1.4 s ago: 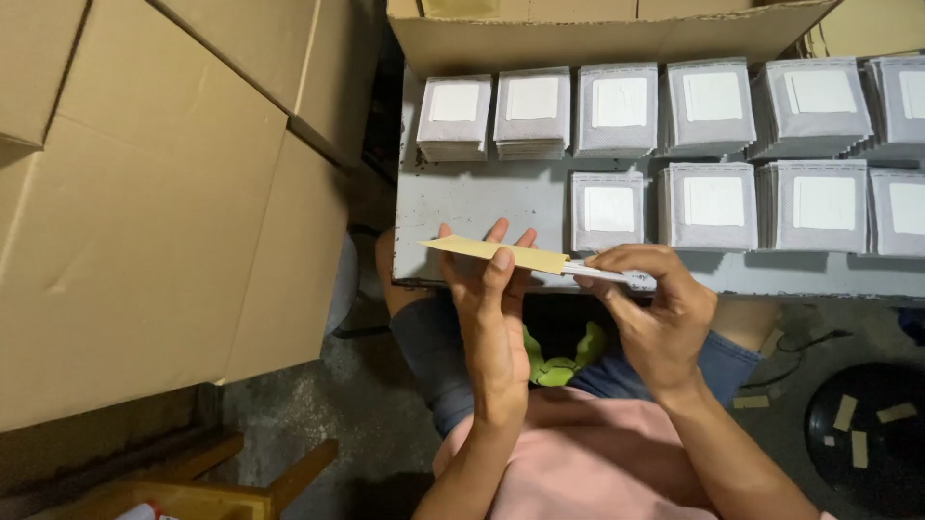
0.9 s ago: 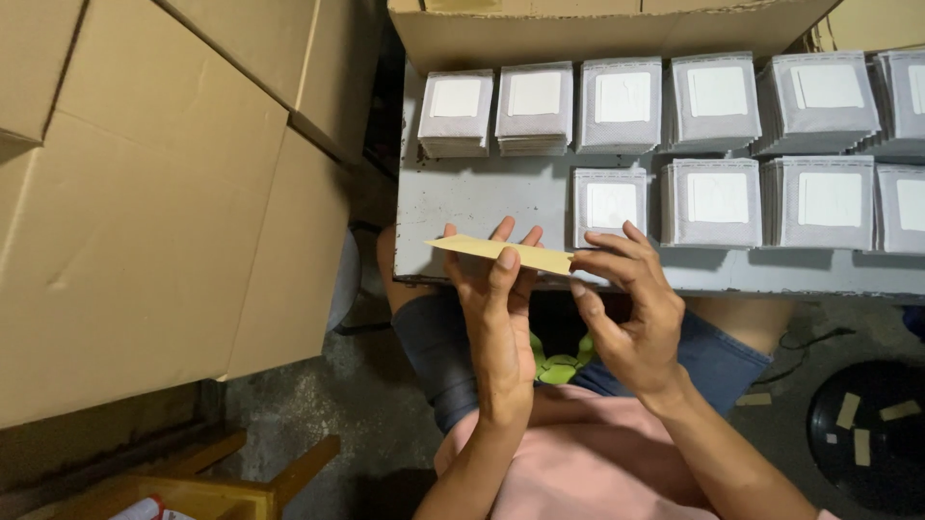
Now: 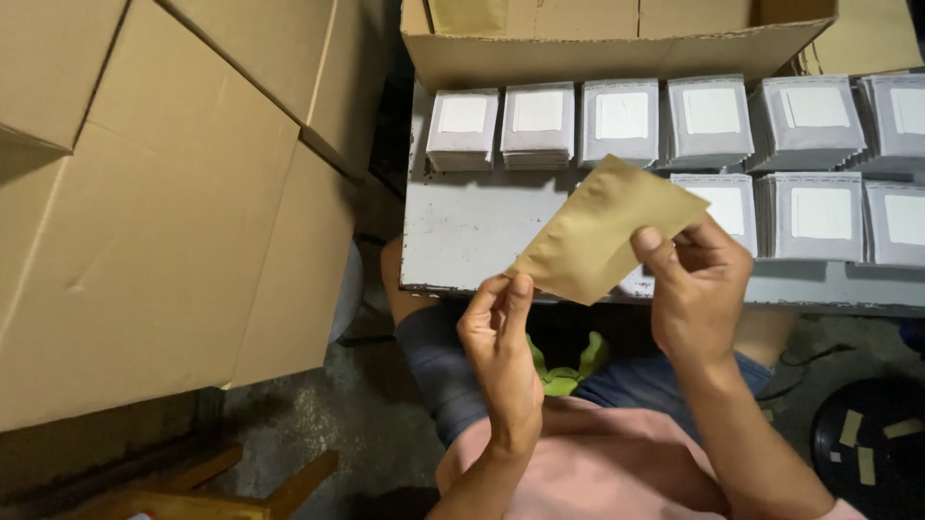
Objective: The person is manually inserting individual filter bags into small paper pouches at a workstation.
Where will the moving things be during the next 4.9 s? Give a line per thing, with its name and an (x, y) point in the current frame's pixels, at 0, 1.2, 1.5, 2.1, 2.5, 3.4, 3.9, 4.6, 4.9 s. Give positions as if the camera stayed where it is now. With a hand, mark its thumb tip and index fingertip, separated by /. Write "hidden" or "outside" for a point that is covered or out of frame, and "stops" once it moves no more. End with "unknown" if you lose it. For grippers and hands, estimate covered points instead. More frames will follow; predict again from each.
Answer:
kraft paper pouch: (604, 228) (530, 247) (563, 245) (540, 95) outside outside stops
left hand: (521, 278)/(534, 295) (490, 239)/(504, 244) (522, 229)/(529, 235) (475, 87)/(464, 67) outside outside outside (486, 197)/(494, 181) (479, 200)/(489, 189)
right hand: (644, 228)/(644, 212) (553, 283)/(552, 313) (584, 239)/(582, 216) (590, 70)/(601, 56) outside outside outside (855, 38)/(888, 4) (818, 66)/(857, 27)

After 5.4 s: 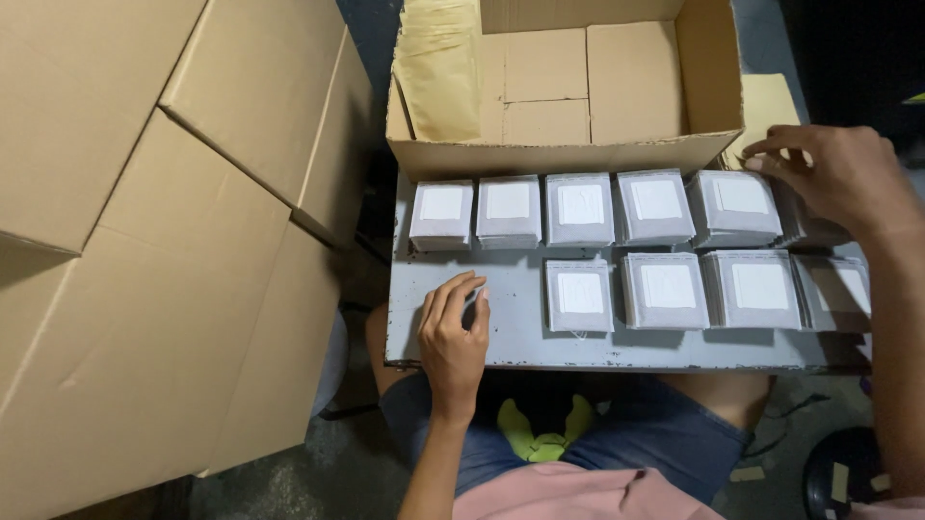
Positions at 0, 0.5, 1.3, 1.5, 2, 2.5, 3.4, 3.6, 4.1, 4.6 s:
kraft paper pouch: (767, 113) (865, 69) (612, 286) (601, 290) (583, 300) (583, 313) (547, 314) (542, 314) (546, 324) (545, 326)
left hand: (482, 294)/(483, 282) (482, 295)/(485, 284) (555, 300)/(540, 287) (550, 306)/(538, 292) (557, 327)/(554, 330) (553, 338)/(547, 324) (513, 322)/(491, 308) (506, 318)/(485, 305) (511, 325)/(490, 312) (500, 324)/(486, 312)
right hand: (752, 163)/(762, 148) outside/(922, 96) (643, 299)/(667, 230) (645, 296)/(656, 255) (625, 320)/(636, 293) (602, 326)/(608, 299) (603, 320)/(617, 292) (601, 324)/(619, 289) (597, 329)/(622, 305) (591, 339)/(617, 321)

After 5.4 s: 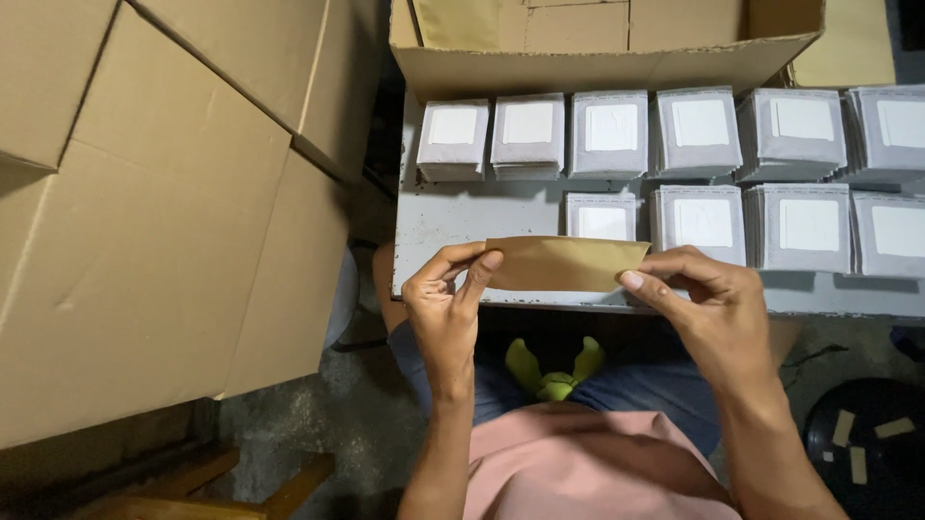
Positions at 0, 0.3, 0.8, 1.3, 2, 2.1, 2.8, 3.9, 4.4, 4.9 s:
kraft paper pouch: (565, 263) (565, 262) (575, 271) (591, 255) (537, 272) (523, 268) (468, 250) (479, 257) (483, 259) (493, 265)
white filter bag: (601, 220) (601, 220) (601, 220) (601, 220) (601, 220) (601, 220) (600, 228) (604, 266) (576, 282) (589, 295)
left hand: (496, 252)/(492, 250) (498, 254)/(493, 249) (498, 249)/(500, 248) (509, 259)/(507, 251) (471, 277)/(435, 207) (483, 300)/(446, 211) (475, 262)/(421, 219) (464, 257)/(441, 231) (473, 259)/(446, 237) (515, 275)/(438, 239)
right hand: (627, 282)/(630, 275) (633, 297)/(632, 265) (643, 276)/(618, 289) (652, 289)/(630, 253) (566, 345)/(562, 296) (552, 354)/(552, 305) (589, 274)/(590, 231) (615, 284)/(632, 263) (578, 286)/(581, 278) (577, 285)/(572, 282)

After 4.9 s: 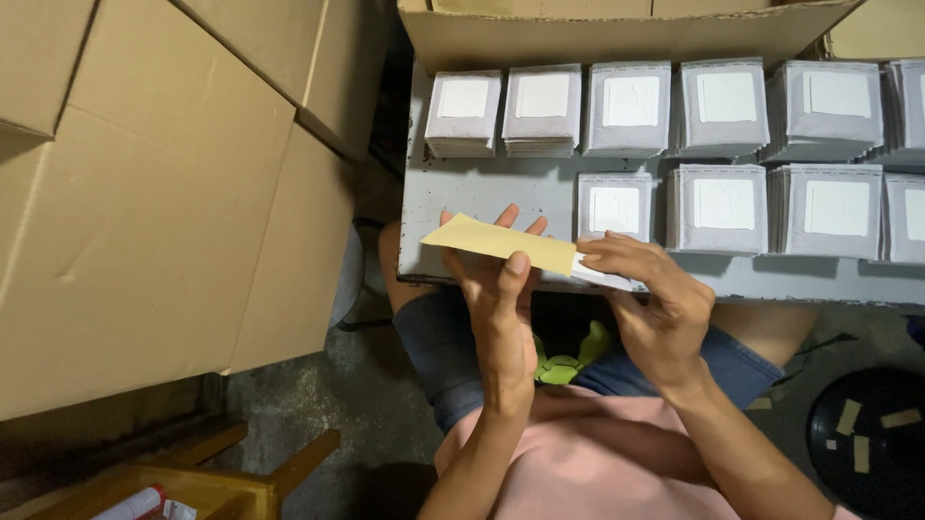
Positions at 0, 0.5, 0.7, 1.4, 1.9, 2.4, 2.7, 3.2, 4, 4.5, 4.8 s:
kraft paper pouch: (502, 244) (509, 244) (511, 244) (573, 233) (601, 241) (535, 227) (536, 222) (544, 70) outside stops
left hand: (525, 254)/(444, 217) (526, 254)/(452, 214) (528, 253)/(456, 215) (511, 249)/(521, 215) (552, 280)/(542, 228) (487, 201)/(500, 212) (487, 192)/(497, 202) (471, 39)/(479, 30) outside outside outside
right hand: (588, 266)/(584, 263) (594, 266)/(601, 261) (576, 276)/(590, 238) (621, 234)/(633, 220) (622, 201)/(631, 204) (566, 272)/(555, 260) (570, 279)/(560, 249) (577, 47)/(604, 55) outside outside outside

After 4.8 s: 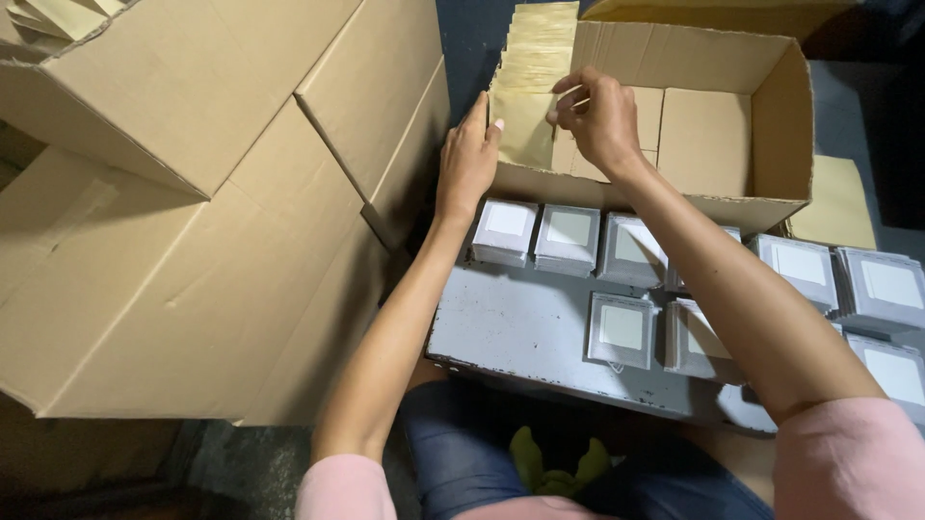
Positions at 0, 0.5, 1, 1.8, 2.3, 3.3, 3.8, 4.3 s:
kraft paper pouch: (835, 202) (835, 202) (835, 202) (846, 179) outside (659, 323) (646, 319) (653, 347)
left hand: (495, 124)/(484, 92) (481, 183)/(465, 147) (533, 310)/(523, 275) (547, 313)/(542, 289) (548, 314)/(542, 289) (586, 329)/(581, 314) (602, 353)/(599, 351) (580, 340)/(583, 320)
right hand: (551, 114)/(555, 92) (652, 122)/(656, 107) (836, 220)/(852, 194) (819, 224)/(829, 216) outside (667, 356)/(673, 359) (647, 349)/(651, 342) (647, 364)/(667, 368)

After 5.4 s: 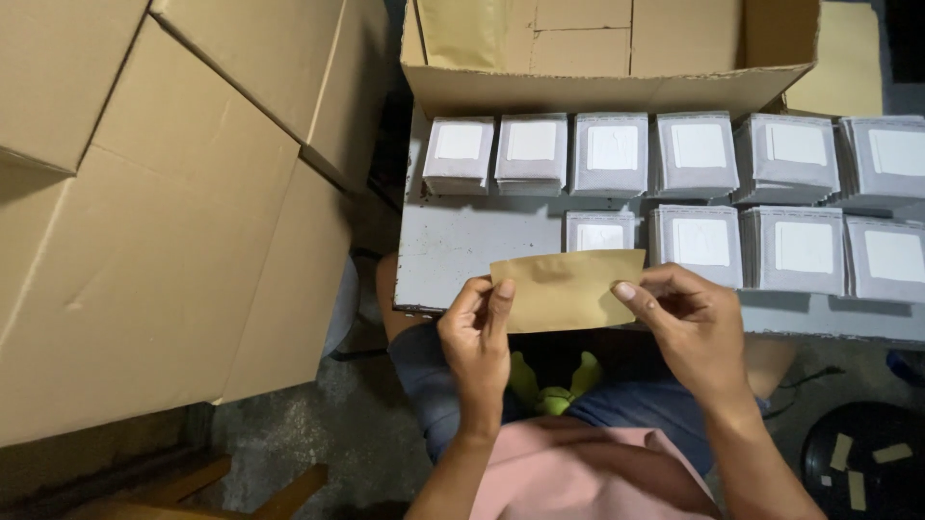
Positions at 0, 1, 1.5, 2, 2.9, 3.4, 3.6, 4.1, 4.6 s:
kraft paper pouch: (567, 290) (558, 295) (556, 296) (565, 311) (559, 297) (511, 278) (507, 275) (462, 263) (463, 263)
left hand: (507, 285)/(514, 301) (492, 280)/(503, 302) (486, 291)/(498, 304) (492, 289)/(502, 284) (480, 284)/(480, 244) (510, 300)/(469, 230) (510, 295)/(465, 229) (465, 270)/(409, 236) (464, 272)/(413, 234)
right hand: (619, 289)/(623, 288) (615, 307)/(632, 281) (620, 309)/(620, 292) (628, 321)/(590, 308) (606, 364)/(592, 321) (530, 381)/(527, 307) (525, 372)/(525, 301) (590, 284)/(583, 245) (592, 275)/(576, 257)

